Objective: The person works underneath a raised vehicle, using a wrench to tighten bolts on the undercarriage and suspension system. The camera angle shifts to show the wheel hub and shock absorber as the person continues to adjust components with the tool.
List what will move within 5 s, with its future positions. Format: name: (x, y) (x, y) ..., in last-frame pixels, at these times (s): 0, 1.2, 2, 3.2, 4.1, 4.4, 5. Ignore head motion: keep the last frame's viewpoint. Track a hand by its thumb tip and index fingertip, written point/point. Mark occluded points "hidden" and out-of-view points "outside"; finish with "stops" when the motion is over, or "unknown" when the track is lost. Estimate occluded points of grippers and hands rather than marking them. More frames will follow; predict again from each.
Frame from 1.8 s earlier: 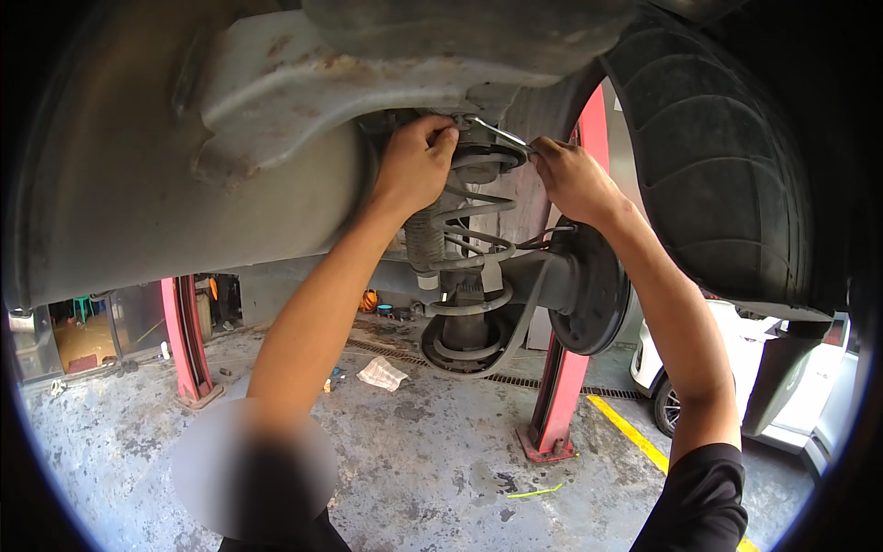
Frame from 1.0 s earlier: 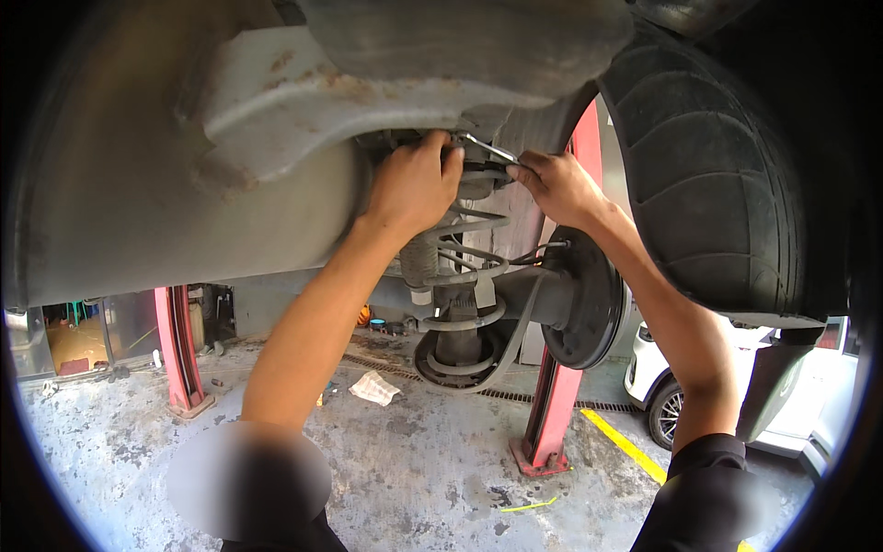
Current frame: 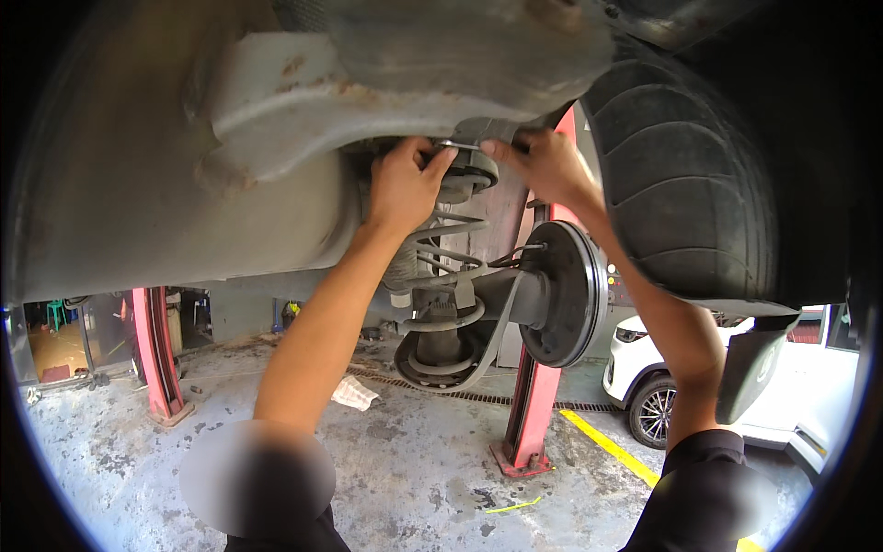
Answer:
silver combination wrench: (470, 146) (476, 143) (532, 157) (460, 136) (440, 159) (466, 257) (497, 238)
left hand: (457, 154)/(436, 156) (459, 155)/(449, 157) (485, 141)/(476, 159) (472, 146)/(467, 155) (426, 192)/(421, 173) (446, 219)/(443, 199) (476, 228)/(467, 212)
right hand: (490, 146)/(526, 164) (495, 149)/(522, 156) (557, 141)/(549, 157) (510, 72)/(492, 93) (335, 210)/(371, 210) (414, 225)/(441, 232) (491, 254)/(487, 280)

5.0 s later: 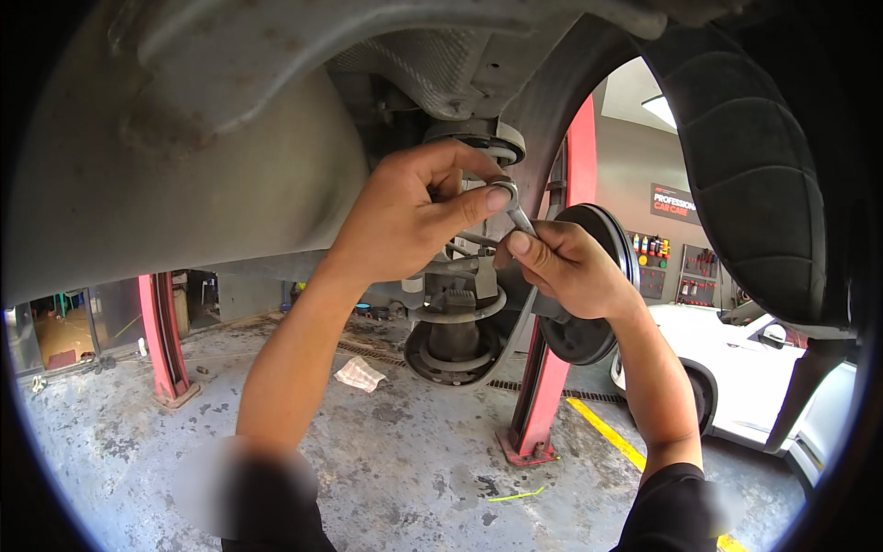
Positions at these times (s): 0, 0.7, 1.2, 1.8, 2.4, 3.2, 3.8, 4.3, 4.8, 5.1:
silver combination wrench: (521, 221) (519, 227) (520, 209) (492, 202) (509, 126) (511, 118) (509, 108) (517, 103) (512, 126) (521, 117)
left hand: (499, 208)/(487, 190) (478, 215)/(467, 206) (476, 222)/(466, 191) (467, 156)/(454, 155) (459, 129)/(436, 124) (471, 120)/(449, 130) (474, 115)/(445, 137) (472, 117)/(443, 131) (467, 117)/(439, 127) (460, 119)/(433, 132)
right hand: (514, 240)/(506, 268) (543, 242)/(549, 252) (561, 220)/(569, 230) (515, 250)/(512, 251) (555, 141)/(555, 133) (544, 131)/(562, 139) (547, 112)/(561, 113) (558, 102)/(574, 96) (546, 146)/(547, 142) (563, 130)/(574, 124)

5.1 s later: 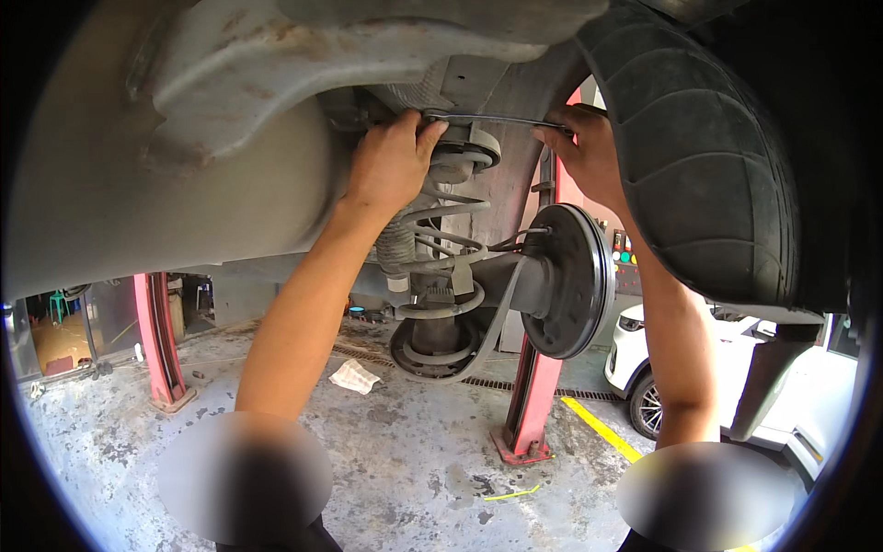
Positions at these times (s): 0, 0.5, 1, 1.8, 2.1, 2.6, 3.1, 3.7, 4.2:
silver combination wrench: (497, 120) (486, 130) (491, 104) (491, 99) (491, 112) (489, 119) (495, 101) (495, 129) (496, 111)
left hand: (439, 123)/(413, 137) (446, 123)/(420, 133) (447, 125)/(417, 137) (442, 123)/(416, 136) (438, 120)/(420, 139) (434, 119)/(429, 132) (436, 117)/(434, 144) (436, 120)/(432, 147) (434, 119)/(430, 151)
right hand: (536, 132)/(549, 125) (528, 153)/(530, 144) (516, 101)/(535, 90) (527, 98)/(548, 80) (549, 119)/(560, 115) (542, 133)/(553, 130) (556, 104)/(570, 100) (547, 151)/(551, 144) (569, 130)/(577, 120)

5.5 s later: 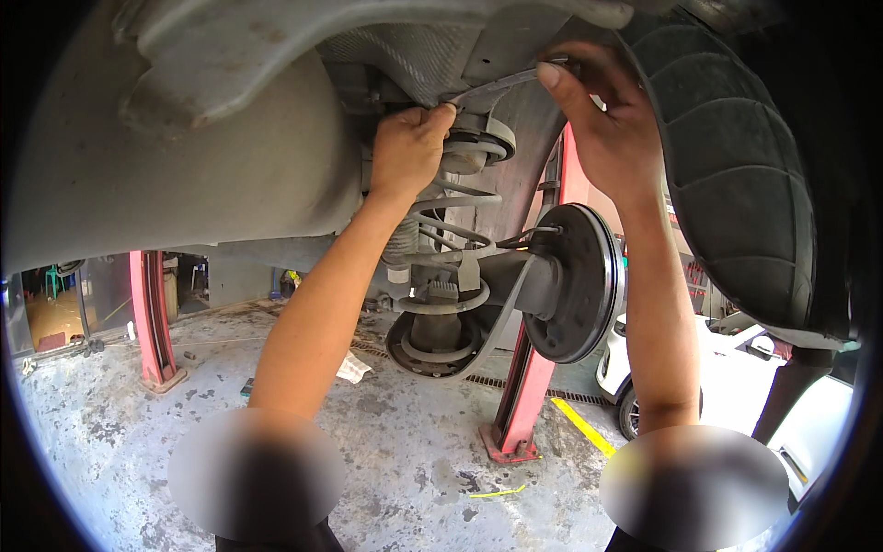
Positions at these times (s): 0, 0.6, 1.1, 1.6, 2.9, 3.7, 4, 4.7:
silver combination wrench: (502, 83) (512, 94) (504, 120) (510, 82) (508, 121) (511, 107) (516, 94) (586, 168)
left hand: (451, 108)/(443, 139) (447, 105)/(439, 135) (448, 105)/(438, 139) (453, 106)/(443, 139) (450, 107)/(437, 140) (451, 108)/(431, 146) (450, 107)/(429, 148) (451, 101)/(454, 116)
right hand: (540, 73)/(553, 58) (579, 102)/(588, 97) (553, 153)/(559, 142) (554, 78)/(572, 70) (564, 150)/(570, 148) (564, 120)/(574, 108) (580, 95)/(594, 76) (650, 158)/(644, 150)

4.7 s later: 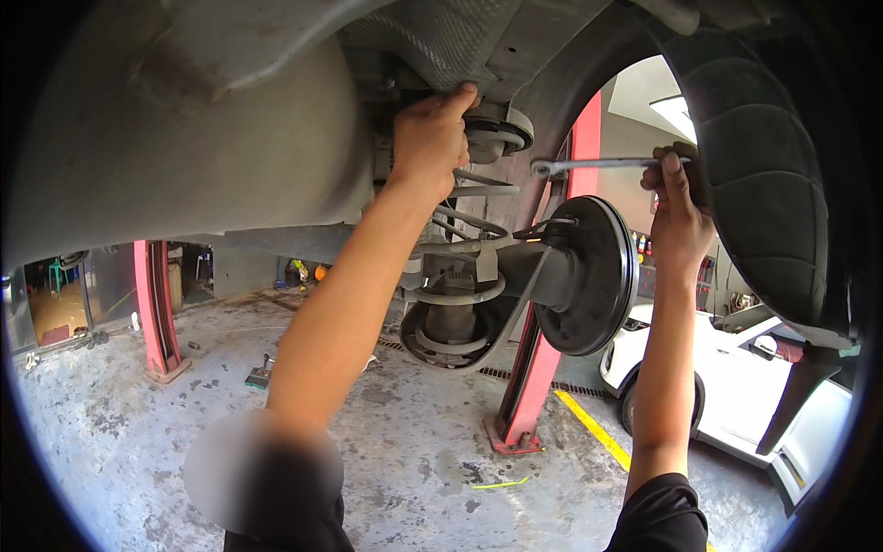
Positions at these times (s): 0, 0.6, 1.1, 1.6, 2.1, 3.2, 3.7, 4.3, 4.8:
silver combination wrench: (607, 163) (591, 167) (519, 127) (533, 117) (522, 106) (527, 107) (539, 85) (535, 78) (537, 107)
left hand: (474, 90)/(477, 106) (467, 90)/(481, 94) (448, 83)/(470, 110) (473, 105)/(465, 112) (476, 100)/(448, 102) (477, 98)/(445, 106) (478, 101)/(442, 108) (477, 100)/(438, 106) (473, 101)/(434, 109)
right hand: (671, 157)/(665, 148) (650, 174)/(653, 163) (569, 147)/(570, 142) (568, 136)/(570, 127) (555, 125)/(559, 123) (571, 131)/(577, 128) (600, 104)/(615, 98) (585, 90)/(601, 84) (585, 130)/(593, 123)

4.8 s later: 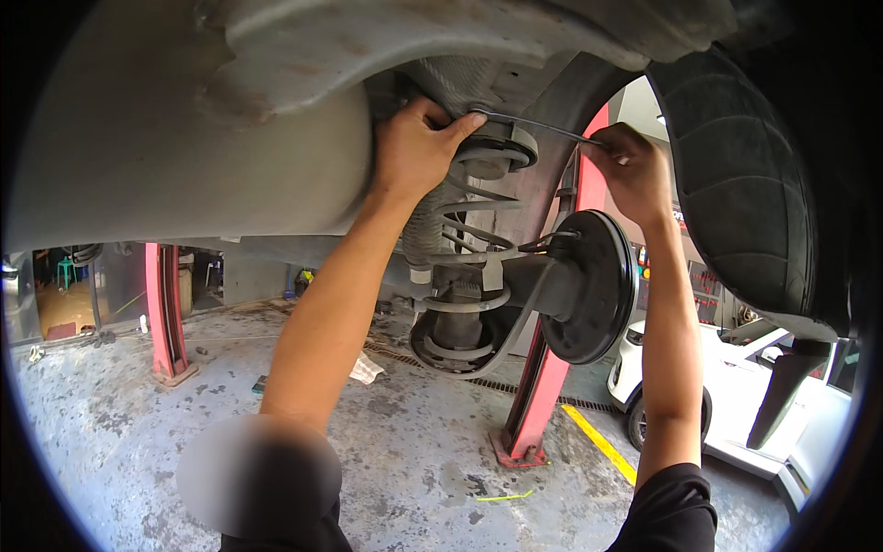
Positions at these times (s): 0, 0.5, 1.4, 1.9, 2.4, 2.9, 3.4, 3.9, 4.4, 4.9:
silver combination wrench: (541, 126) (541, 131) (531, 127) (512, 88) (531, 131) (516, 94) (540, 133) (534, 106) (547, 119) (532, 135)
right hand: (586, 147)/(594, 140) (585, 157)/(588, 142) (576, 157)/(581, 146) (547, 72)/(570, 56) (575, 161)/(583, 150) (555, 92)/(570, 77) (586, 158)/(589, 144) (578, 107)/(591, 86) (602, 136)/(607, 126) (573, 166)/(579, 153)

